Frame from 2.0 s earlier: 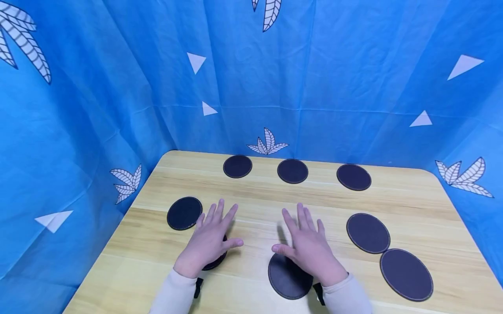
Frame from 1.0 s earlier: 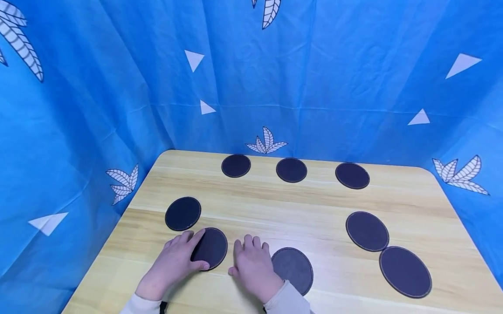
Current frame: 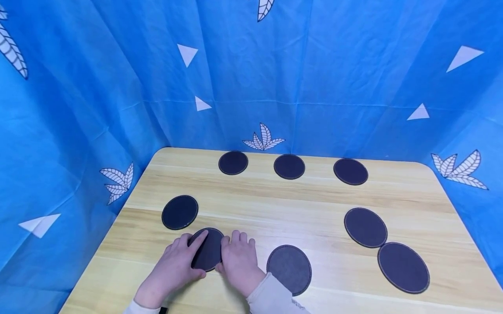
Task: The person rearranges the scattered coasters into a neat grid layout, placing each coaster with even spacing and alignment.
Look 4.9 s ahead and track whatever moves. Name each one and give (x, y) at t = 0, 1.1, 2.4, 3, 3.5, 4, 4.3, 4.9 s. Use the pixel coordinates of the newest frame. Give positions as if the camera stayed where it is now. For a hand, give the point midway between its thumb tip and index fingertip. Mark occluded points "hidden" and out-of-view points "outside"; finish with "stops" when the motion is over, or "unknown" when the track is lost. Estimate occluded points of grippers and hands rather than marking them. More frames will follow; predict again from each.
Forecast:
round black coaster: (206, 249) (211, 242) (219, 221) (221, 212) (223, 202) (227, 197) stops
left hand: (202, 253) (205, 244) (200, 219) (203, 209) (206, 198) (211, 193) stops
right hand: (218, 257) (222, 240) (231, 218) (232, 208) (235, 198) (236, 194) stops

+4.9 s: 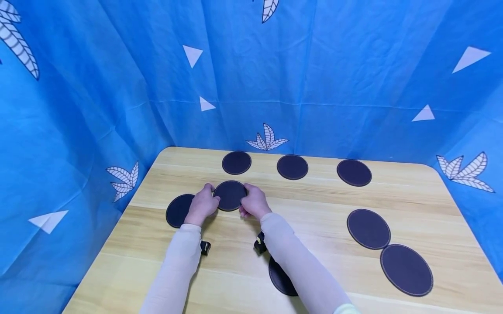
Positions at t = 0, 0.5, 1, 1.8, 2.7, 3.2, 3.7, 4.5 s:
round black coaster: (291, 271) (291, 271) (291, 271) (291, 271) (290, 269) (289, 266) (286, 262) (282, 254)
left hand: (212, 193) (219, 196) (235, 216) (259, 253) (272, 268) (268, 262) (267, 262) (262, 251)
right hand: (241, 192) (241, 194) (261, 207) (299, 244) (303, 269) (302, 266) (300, 259) (294, 250)

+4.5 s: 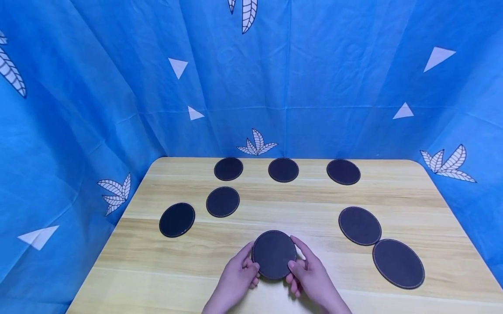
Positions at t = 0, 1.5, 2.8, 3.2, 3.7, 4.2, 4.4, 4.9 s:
round black coaster: (274, 255) (267, 224) (257, 207) (257, 204) stops
left hand: (254, 253) (249, 224) (242, 210) (250, 215) stops
right hand: (286, 250) (278, 220) (267, 204) stops

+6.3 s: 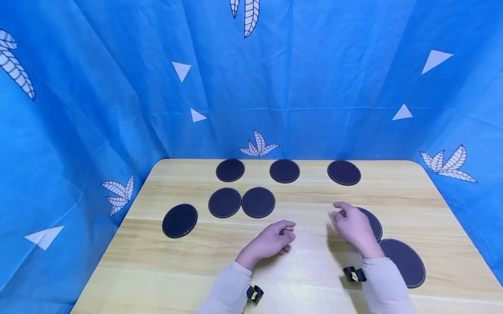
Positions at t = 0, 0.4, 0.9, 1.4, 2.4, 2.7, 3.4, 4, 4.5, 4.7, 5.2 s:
round black coaster: (362, 226) (361, 226) (352, 226) (345, 224) (321, 210) (316, 205) (307, 197) (301, 196) (297, 200) (293, 201) (291, 201)
left hand: (293, 231) (327, 238) (341, 234) (325, 226) (302, 213) (297, 206) (289, 199) (284, 201) (284, 203) (285, 205) (288, 207)
right hand: (331, 208) (370, 217) (364, 218) (358, 218) (333, 207) (328, 200) (319, 195) (313, 194) (308, 197) (305, 199) (304, 199)

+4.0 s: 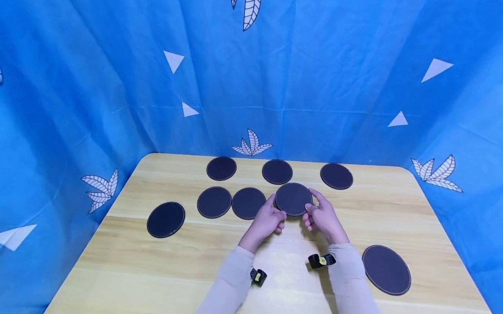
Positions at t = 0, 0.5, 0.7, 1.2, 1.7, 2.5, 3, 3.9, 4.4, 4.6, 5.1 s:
round black coaster: (293, 199) (290, 203) (285, 204) stops
round black coaster: (387, 270) (387, 270) (387, 270) (387, 270) (387, 270) (387, 270) (383, 268) (376, 264) (367, 252) (362, 239) (345, 212)
left hand: (277, 203) (276, 206) (277, 208) (280, 209) (279, 209) (318, 234) (358, 263) (360, 258) (346, 243) (341, 233) (323, 210)
right hand: (306, 197) (301, 200) (298, 202) (296, 202) (296, 202) (351, 224) unknown

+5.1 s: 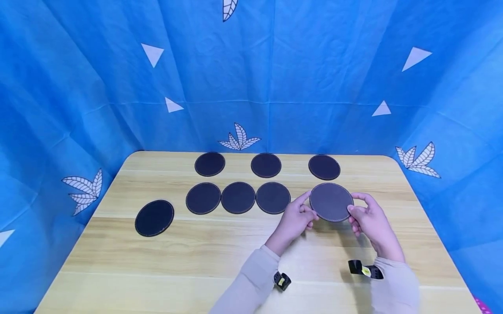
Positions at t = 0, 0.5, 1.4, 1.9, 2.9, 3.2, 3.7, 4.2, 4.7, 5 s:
round black coaster: (332, 202) (322, 198) (314, 199) (309, 198) stops
left hand: (311, 202) (305, 198) (304, 205) (307, 212) (312, 213) (313, 217) (274, 224) (205, 212) (156, 210) (156, 214)
right hand: (348, 200) (336, 197) (328, 198) (324, 201) (324, 201) (324, 200) (298, 208) (265, 226) (222, 240) (203, 249)

